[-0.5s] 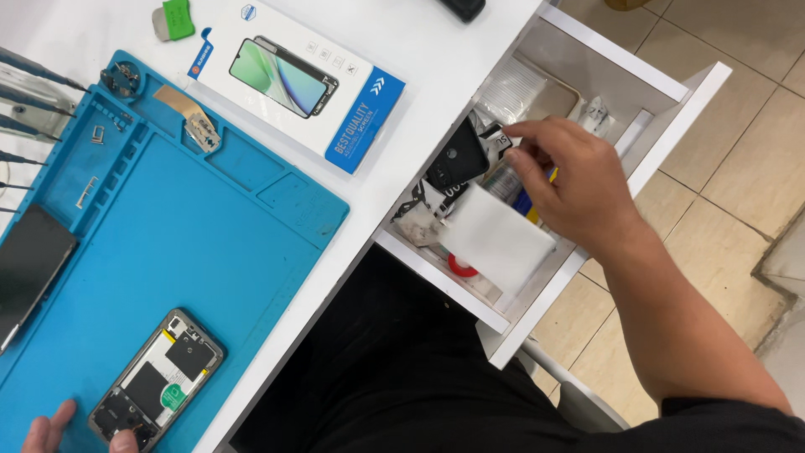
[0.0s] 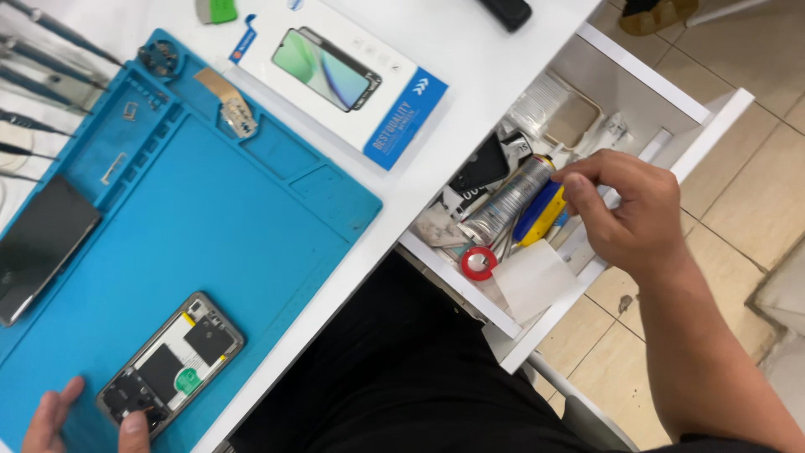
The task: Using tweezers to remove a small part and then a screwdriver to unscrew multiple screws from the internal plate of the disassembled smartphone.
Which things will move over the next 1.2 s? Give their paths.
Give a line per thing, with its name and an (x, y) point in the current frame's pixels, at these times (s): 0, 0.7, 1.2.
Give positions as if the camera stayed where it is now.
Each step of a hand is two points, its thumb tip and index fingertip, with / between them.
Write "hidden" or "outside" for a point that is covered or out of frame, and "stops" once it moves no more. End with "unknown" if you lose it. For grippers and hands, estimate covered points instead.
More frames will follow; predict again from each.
white desk drawer: (579, 211) (488, 203) (303, 296)
blue-grey precision screwdriver: hidden outside (39, 27)
left hand: (141, 412)/(55, 398) (132, 435)/(50, 404) (142, 440)/(58, 405)
right hand: (575, 180)/(559, 189) (570, 181)/(541, 153) (77, 66)/(82, 48)

